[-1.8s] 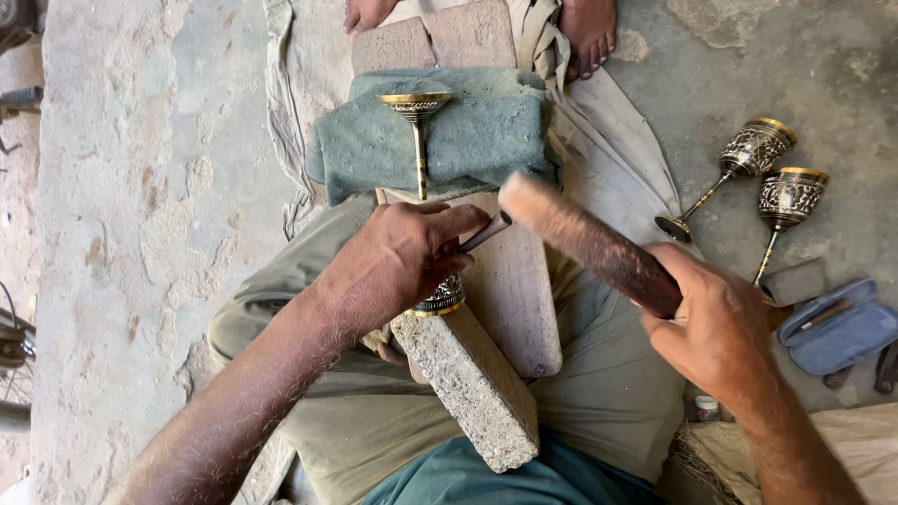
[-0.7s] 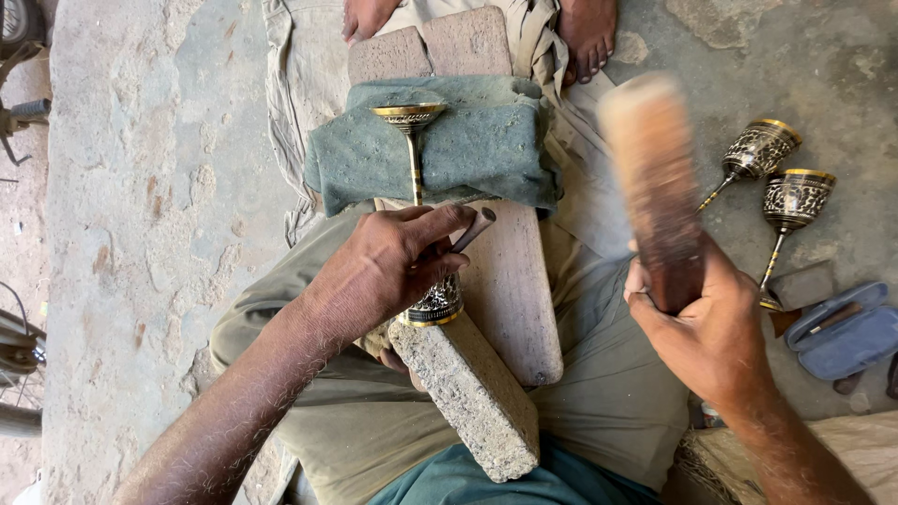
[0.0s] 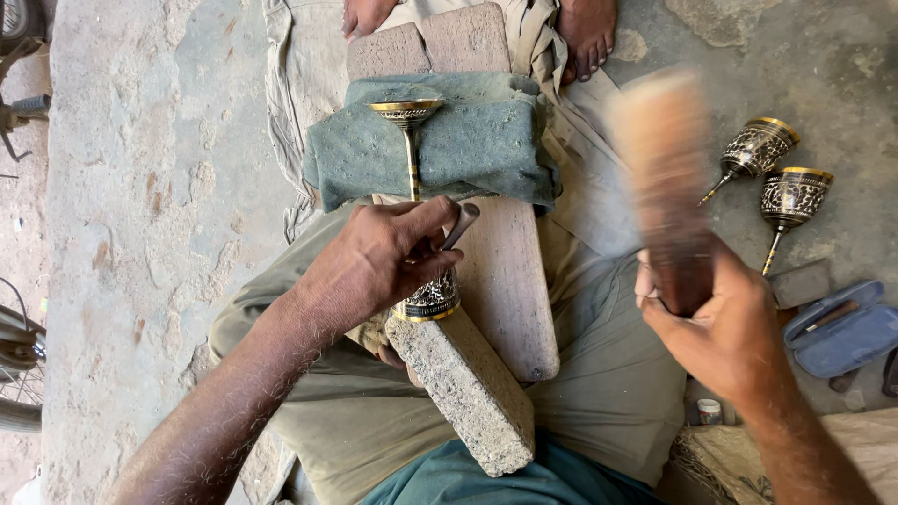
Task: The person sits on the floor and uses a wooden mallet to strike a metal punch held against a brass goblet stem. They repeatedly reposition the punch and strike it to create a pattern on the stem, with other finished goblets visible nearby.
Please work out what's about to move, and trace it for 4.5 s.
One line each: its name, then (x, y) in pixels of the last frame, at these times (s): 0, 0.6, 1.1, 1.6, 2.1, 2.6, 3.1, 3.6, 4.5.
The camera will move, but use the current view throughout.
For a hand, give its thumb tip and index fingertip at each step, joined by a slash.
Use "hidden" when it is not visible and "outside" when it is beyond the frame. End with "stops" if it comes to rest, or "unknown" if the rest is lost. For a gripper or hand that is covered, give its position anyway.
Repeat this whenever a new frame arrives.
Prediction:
wooden mallet stick: (669, 196) (643, 182) (588, 228) (691, 178) (651, 261) (528, 175) (476, 177) (479, 177) (471, 214)
metal punch: (456, 231) (460, 229) (464, 230) (464, 235) (402, 242) (409, 237) (415, 235) (421, 236) (425, 248)
left hand: (456, 262)/(445, 230) (451, 259)/(462, 211) (454, 257)/(466, 212) (454, 260)/(466, 215) (418, 269)/(392, 262) (432, 267)/(406, 248) (430, 268)/(415, 229) (429, 271)/(419, 233) (434, 271)/(425, 238)
right hand: (638, 294)/(645, 250) (640, 283)/(648, 246) (648, 291)/(642, 245) (628, 259)/(648, 213) (523, 316)/(538, 305) (624, 264)/(593, 156) (584, 253)/(556, 141) (566, 262)/(535, 170) (555, 249)/(529, 171)

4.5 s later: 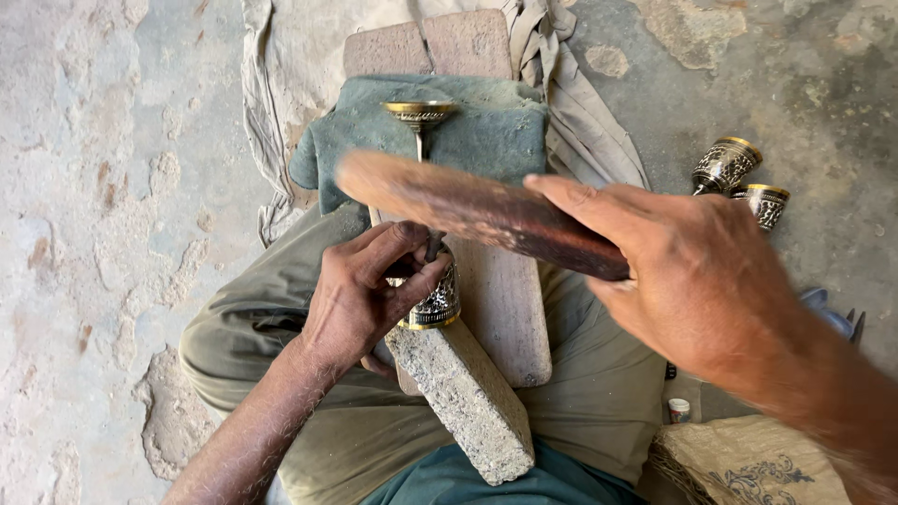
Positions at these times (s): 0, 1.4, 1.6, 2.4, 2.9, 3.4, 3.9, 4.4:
wooden mallet stick: (487, 215) (590, 162) (551, 193) (555, 194) (565, 225) (559, 207) (586, 173) (658, 244)
metal punch: (432, 247) (411, 234) (400, 236) (422, 237) (424, 237) (424, 240) (433, 237) (301, 280)
left hand: (440, 270)/(433, 237) (433, 263)/(399, 255) (432, 257)/(395, 251) (440, 265)/(422, 234) (437, 262)/(423, 230) (439, 262)/(428, 231) (448, 262)/(430, 240) (333, 308)/(315, 305)
right hand: (566, 251)/(548, 176) (628, 265)/(644, 181) (639, 267)/(623, 174) (638, 256)/(628, 169) (641, 272)/(634, 185) (623, 265)/(610, 170) (642, 252)/(655, 181) (610, 329)/(633, 302)

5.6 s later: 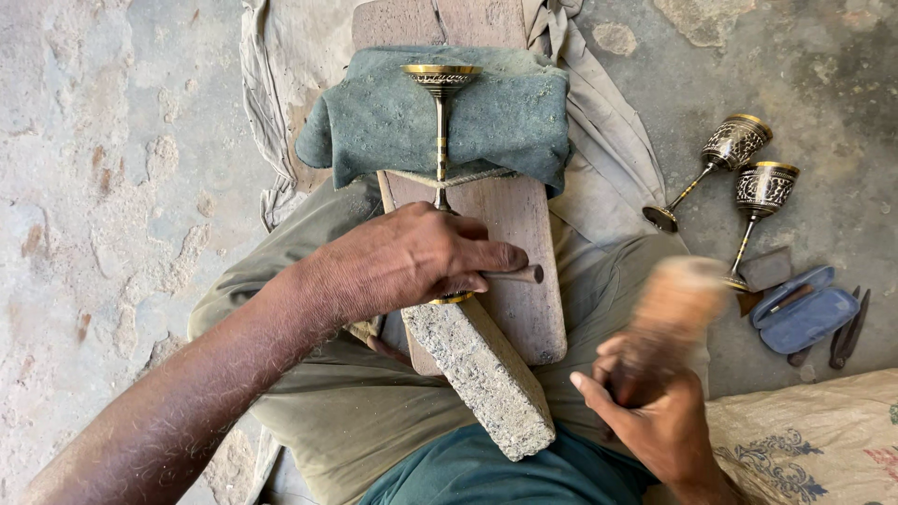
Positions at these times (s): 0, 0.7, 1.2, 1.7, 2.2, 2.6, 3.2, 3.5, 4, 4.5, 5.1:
wooden mallet stick: (657, 341) (600, 327) (652, 338) (617, 336) (609, 334) (712, 335) (742, 333) (789, 328) (671, 305) (508, 201) (765, 289)
metal punch: (509, 275) (511, 282) (505, 275) (506, 276) (505, 273) (505, 271) (504, 267) (504, 266) (382, 257) (390, 254) (498, 260)
left hand: (493, 290)/(535, 258) (491, 290)/(538, 265) (487, 295)/(531, 259) (488, 294)/(531, 256) (487, 296)/(530, 254) (489, 289)/(529, 251) (483, 292)/(522, 252) (480, 290)/(513, 250) (383, 281)/(378, 249) (398, 289)/(388, 247) (487, 288)/(518, 243)
right hand: (586, 381)/(608, 360) (580, 363)/(598, 358) (594, 392)/(617, 362) (592, 387)/(614, 379) (602, 389)/(625, 381) (618, 375)/(639, 360) (628, 375)/(651, 360) (625, 362)/(651, 357) (545, 319)/(556, 308) (487, 291)/(483, 241) (623, 345)/(647, 323)

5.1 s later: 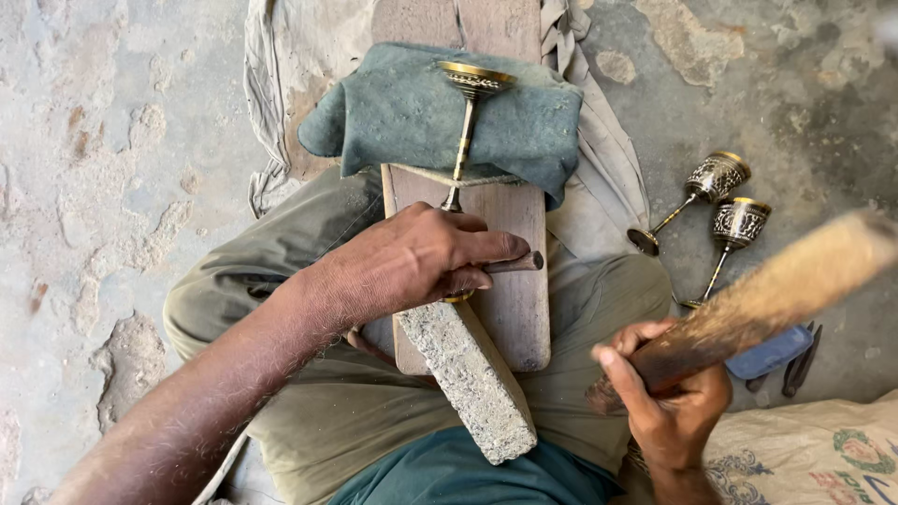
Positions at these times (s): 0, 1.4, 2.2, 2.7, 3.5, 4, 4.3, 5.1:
wooden mallet stick: (744, 311) (637, 300) (721, 300) (684, 288) (723, 283) (711, 303) (795, 265) (695, 366)
metal punch: (511, 264) (513, 269) (512, 267) (506, 266) (504, 264) (480, 244) (491, 240) (401, 206)
left hand: (498, 289)/(531, 249) (487, 287)/(531, 255) (492, 286)/(528, 247) (489, 286)/(522, 245) (483, 284)/(511, 244) (474, 273)/(466, 243) (475, 271)/(494, 227) (417, 243)/(405, 211)
right hand: (612, 354)/(635, 335) (614, 349)/(625, 318) (624, 332)/(650, 318) (630, 331)/(653, 306) (641, 325)/(668, 290) (572, 308)/(588, 298) (645, 320)/(661, 327) (550, 343)/(569, 324)

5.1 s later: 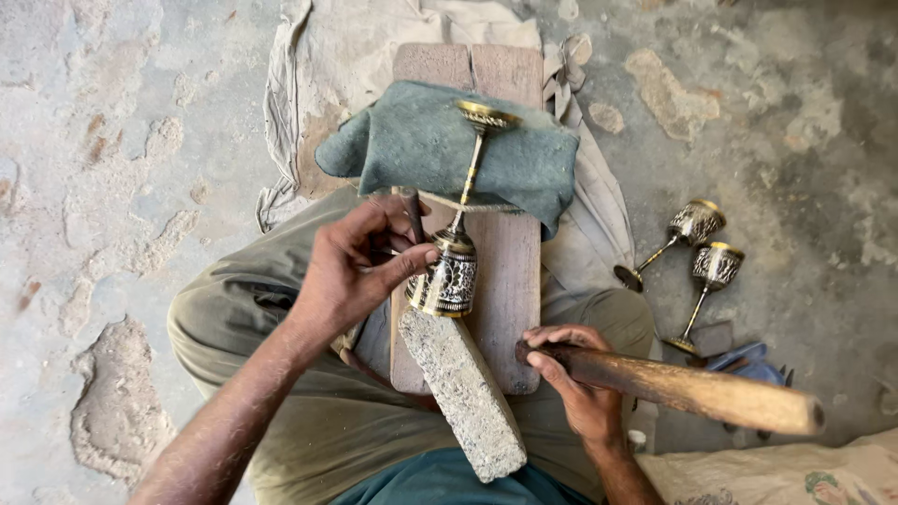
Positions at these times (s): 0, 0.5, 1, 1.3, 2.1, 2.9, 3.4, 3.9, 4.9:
wooden mallet stick: (673, 387) (706, 171) (518, 166) (521, 155) (520, 166) (552, 211) (539, 205) (590, 158) (521, 217)
metal punch: (417, 223) (415, 229) (419, 222) (419, 221) (422, 222) (425, 228) (428, 224) (352, 232) (411, 422)
left hand: (429, 257)/(419, 228) (438, 248)/(407, 236) (440, 249)/(413, 223) (440, 248)/(414, 214) (442, 246)/(420, 210) (441, 246)/(421, 212) (445, 247)/(422, 218) (387, 248)/(363, 233) (424, 420)/(415, 406)
right hand: (541, 362)/(560, 344) (607, 298)/(635, 228) (619, 230)/(588, 131) (625, 252)/(599, 146) (637, 239)/(609, 143) (661, 274)/(629, 170) (614, 229)/(597, 133) (624, 245)/(639, 199) (499, 293)/(503, 282)

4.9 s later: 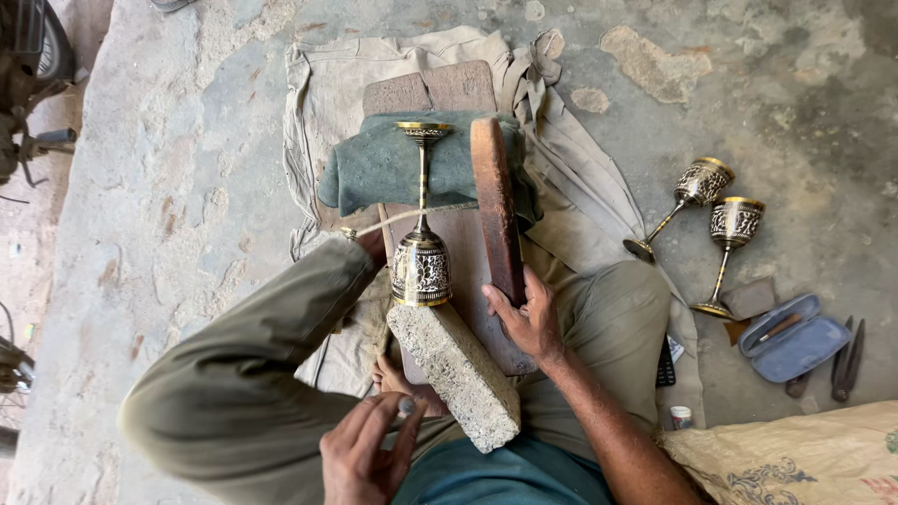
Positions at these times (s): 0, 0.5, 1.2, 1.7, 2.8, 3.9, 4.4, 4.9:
wooden mallet stick: (498, 217) (498, 221) (519, 244) (541, 117) (390, 117) (450, 153) (320, 36) (452, 43)
metal punch: (403, 411) (447, 439) (358, 258) (370, 229) (379, 224) (382, 226) (374, 234) (385, 216)
left hand: (417, 409)/(403, 396) (466, 429)/(454, 417) (385, 286)/(374, 276) (393, 248)/(376, 245) (399, 244)/(378, 224) (395, 247)/(379, 228) (398, 245)/(376, 249) (402, 239)/(380, 224)
right hand: (486, 290)/(493, 280) (491, 296)/(497, 281) (497, 314)/(501, 287) (509, 248)/(514, 218) (496, 131)/(466, 87) (553, 123)/(527, 101) (335, 85)/(316, 35) (488, 143)/(478, 96)

